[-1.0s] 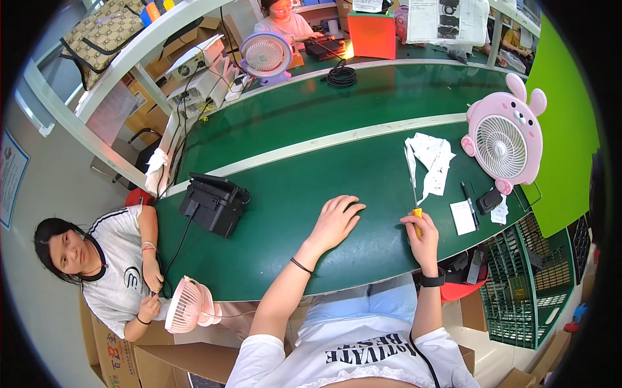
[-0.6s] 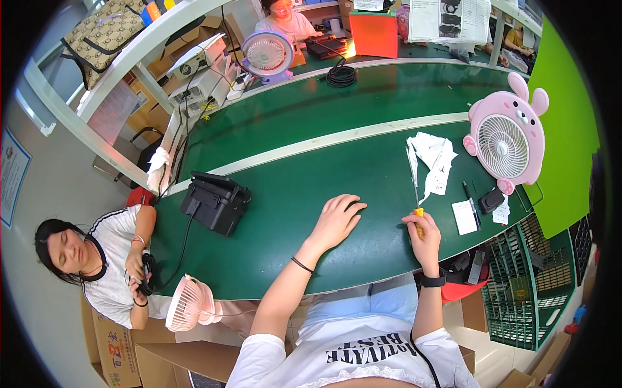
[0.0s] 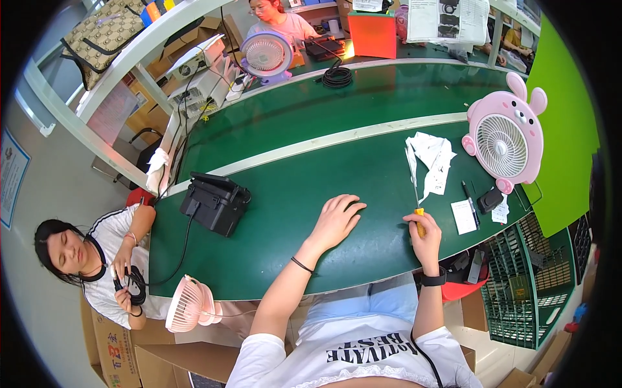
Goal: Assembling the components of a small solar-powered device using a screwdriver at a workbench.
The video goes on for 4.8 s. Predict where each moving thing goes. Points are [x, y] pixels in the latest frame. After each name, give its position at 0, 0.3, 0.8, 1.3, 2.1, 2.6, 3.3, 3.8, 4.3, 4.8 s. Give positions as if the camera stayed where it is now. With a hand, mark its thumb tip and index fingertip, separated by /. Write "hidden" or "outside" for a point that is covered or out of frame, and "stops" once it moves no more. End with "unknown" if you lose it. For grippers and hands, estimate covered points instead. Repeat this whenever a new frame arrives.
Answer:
yellow-handled screwdriver: [417, 199] [424, 197] [413, 198] [431, 194] [434, 193] [434, 192] [431, 193] [420, 196] [393, 204] [389, 206]
right hand: [414, 223]/[409, 218] [419, 222]/[414, 216] [415, 221]/[429, 198] [423, 216]/[431, 203] [427, 215]/[433, 201] [426, 214]/[431, 201] [424, 214]/[429, 202] [418, 218]/[422, 205] [395, 229]/[391, 216] [393, 230]/[392, 215]

